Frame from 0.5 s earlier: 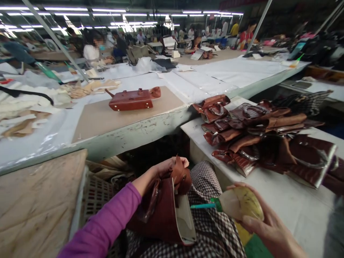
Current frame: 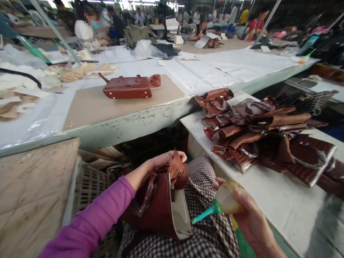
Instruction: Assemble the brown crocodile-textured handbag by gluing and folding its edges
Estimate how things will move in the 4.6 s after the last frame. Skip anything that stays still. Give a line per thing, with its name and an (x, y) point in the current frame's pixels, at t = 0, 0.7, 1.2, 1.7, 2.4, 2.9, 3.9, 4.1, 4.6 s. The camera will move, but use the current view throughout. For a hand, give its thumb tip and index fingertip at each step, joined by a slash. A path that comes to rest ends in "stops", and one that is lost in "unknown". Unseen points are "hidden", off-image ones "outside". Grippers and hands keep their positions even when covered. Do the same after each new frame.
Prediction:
glue squeeze bottle with green nozzle: (230, 199) (237, 203) (226, 186) (222, 181) (217, 174) (212, 170) (217, 181) (219, 190) (222, 195)
left hand: (187, 161)/(182, 165) (161, 173)/(160, 165) (172, 170)/(173, 162) (173, 170)/(175, 162) stops
right hand: (235, 189)/(223, 181) (243, 202)/(232, 186) (226, 188)/(226, 172) unknown

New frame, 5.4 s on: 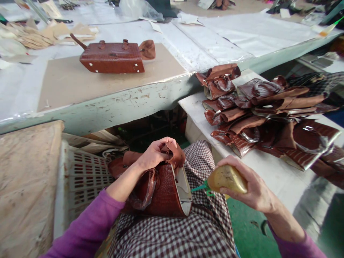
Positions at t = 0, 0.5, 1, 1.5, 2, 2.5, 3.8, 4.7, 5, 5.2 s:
glue squeeze bottle with green nozzle: (226, 181) (219, 167) (225, 179) (245, 182) (228, 185) (222, 187) (217, 175) (218, 180) (219, 176) (219, 180)
brown crocodile-textured handbag: (153, 186) (154, 186) (154, 186) (148, 191) (147, 190) (146, 190) (138, 185) stops
left hand: (172, 158)/(175, 149) (172, 159)/(174, 149) (174, 158)/(174, 149) (156, 168)/(155, 156) (155, 173)/(153, 161) (158, 170)/(156, 161) (164, 194)/(161, 189) (165, 193)/(162, 190) stops
right hand: (220, 188)/(219, 167) (215, 174)/(218, 156) (219, 191)/(218, 168) (242, 186)/(242, 166) (225, 191)/(228, 171) (220, 193)/(226, 173) (213, 177)/(214, 164) (214, 182)/(215, 167) stops

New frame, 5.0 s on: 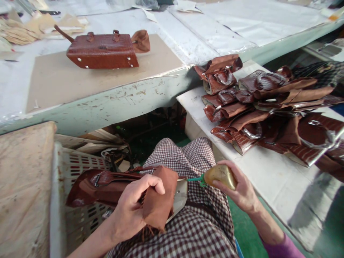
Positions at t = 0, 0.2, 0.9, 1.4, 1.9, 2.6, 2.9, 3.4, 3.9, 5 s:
glue squeeze bottle with green nozzle: (219, 177) (220, 180) (220, 184) (221, 187) (218, 196) (220, 187) (220, 192) (219, 195) (220, 194) (224, 172)
brown crocodile-textured handbag: (131, 192) (131, 192) (130, 194) (131, 195) (131, 196) (132, 194) (133, 192) (133, 193) (133, 192) (141, 171)
left hand: (161, 199)/(158, 197) (161, 201)/(158, 198) (155, 211)/(154, 208) (153, 215)/(153, 211) (155, 215)/(152, 209) (156, 213)/(153, 208) (156, 210)/(154, 205) (157, 208)/(154, 204) (157, 208)/(154, 204) (165, 167)/(165, 162)
right hand: (215, 181)/(218, 166) (216, 183)/(216, 168) (216, 185)/(219, 171) (217, 188)/(219, 174) (215, 194)/(214, 181) (216, 185)/(219, 174) (217, 192)/(217, 178) (216, 194)/(215, 180) (217, 193)/(217, 180) (222, 171)/(224, 163)

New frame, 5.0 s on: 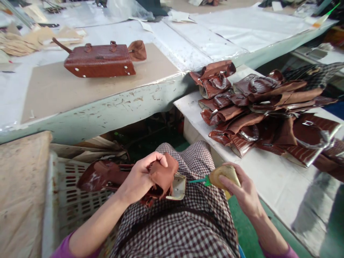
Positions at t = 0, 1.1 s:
glue squeeze bottle with green nozzle: (223, 177) (212, 167)
brown crocodile-textured handbag: (139, 181) (150, 170)
left hand: (163, 175)/(163, 170) (179, 140)/(177, 142)
right hand: (221, 177)/(223, 167) (209, 171)/(216, 156)

